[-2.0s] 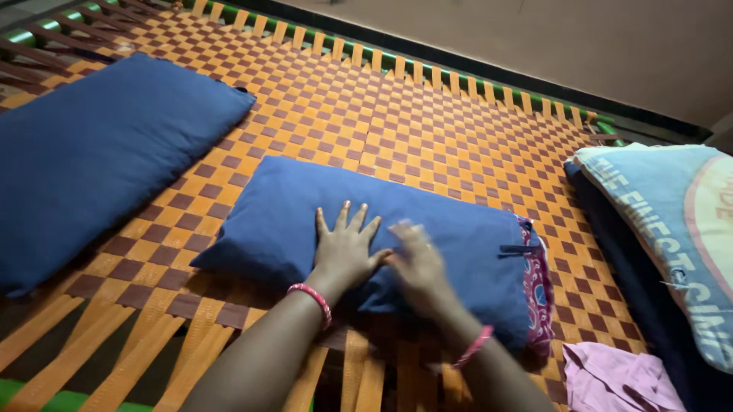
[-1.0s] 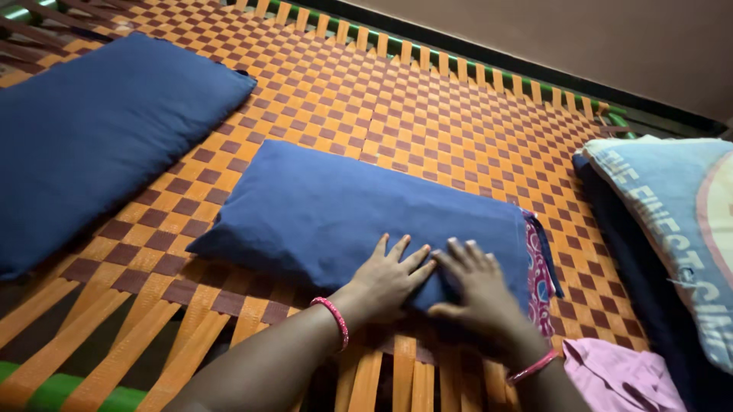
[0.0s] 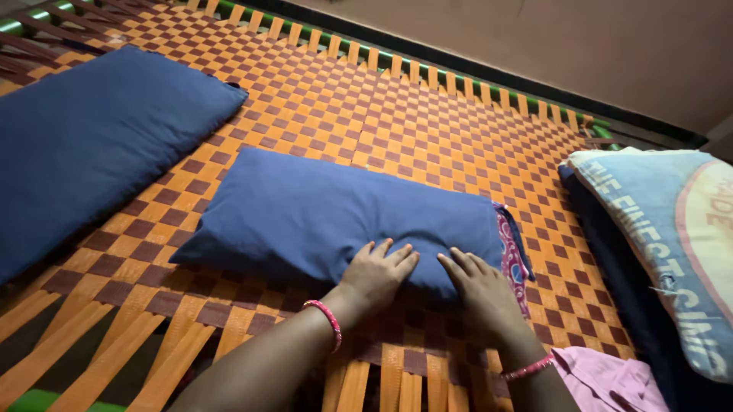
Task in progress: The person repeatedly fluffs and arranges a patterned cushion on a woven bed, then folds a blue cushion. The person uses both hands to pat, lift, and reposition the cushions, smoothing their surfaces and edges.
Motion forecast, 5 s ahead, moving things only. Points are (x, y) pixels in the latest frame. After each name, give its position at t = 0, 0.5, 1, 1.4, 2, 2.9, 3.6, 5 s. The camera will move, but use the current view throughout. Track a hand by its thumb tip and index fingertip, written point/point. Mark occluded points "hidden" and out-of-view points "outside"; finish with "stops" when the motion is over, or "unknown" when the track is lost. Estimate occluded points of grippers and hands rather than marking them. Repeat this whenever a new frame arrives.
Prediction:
blue cushion with pink patterned end: (353, 227) (343, 226) (336, 224) (342, 223) (355, 231) (372, 230) (390, 239) (373, 184)
left hand: (398, 276)/(416, 253) (404, 312)/(423, 255) (442, 283)/(446, 263) (419, 282)/(437, 256) (386, 284)/(404, 255) (278, 252)/(300, 222) (237, 215)/(255, 197) (345, 281)/(342, 262)
right hand: (458, 313)/(446, 256) (507, 292)/(481, 259) (459, 316)/(460, 257) (480, 286)/(456, 265) (452, 290)/(440, 261) (405, 292)/(400, 243) (312, 251)/(303, 221) (439, 244)/(421, 230)

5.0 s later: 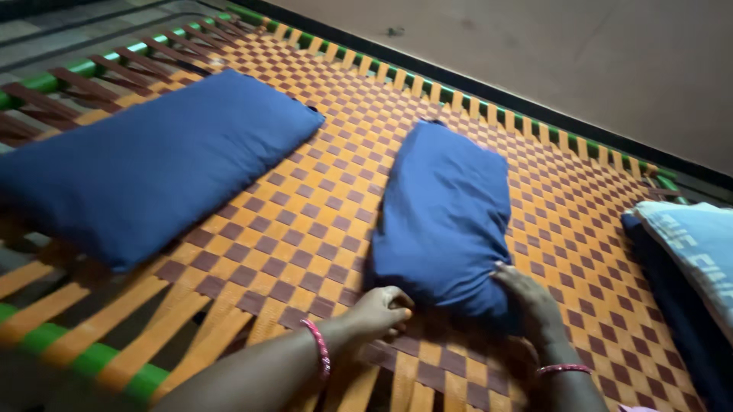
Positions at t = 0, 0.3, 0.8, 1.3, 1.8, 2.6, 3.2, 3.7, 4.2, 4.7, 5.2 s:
blue cushion with pink patterned end: (444, 217) (451, 212) (462, 217) (464, 216) (458, 208) (457, 212) (462, 208) (467, 208) (476, 226) (467, 227) (445, 232)
left hand: (407, 309)/(403, 289) (403, 291)/(418, 246) (398, 277)/(410, 247) (419, 271)/(430, 248) (455, 283)/(464, 259) (466, 304)/(477, 274) (410, 261)/(420, 244) (421, 273)/(441, 252) (435, 307)/(448, 285) (439, 280)/(401, 251) (463, 337)/(477, 307)
right hand: (508, 285)/(490, 269) (488, 278)/(491, 256) (432, 290)/(425, 255) (441, 301)/(438, 266) (471, 287)/(466, 268) (486, 319)/(491, 265) (501, 306)/(482, 259) (492, 293)/(475, 265) (465, 300)/(459, 273) (454, 310)/(453, 280) (512, 301)/(508, 279)

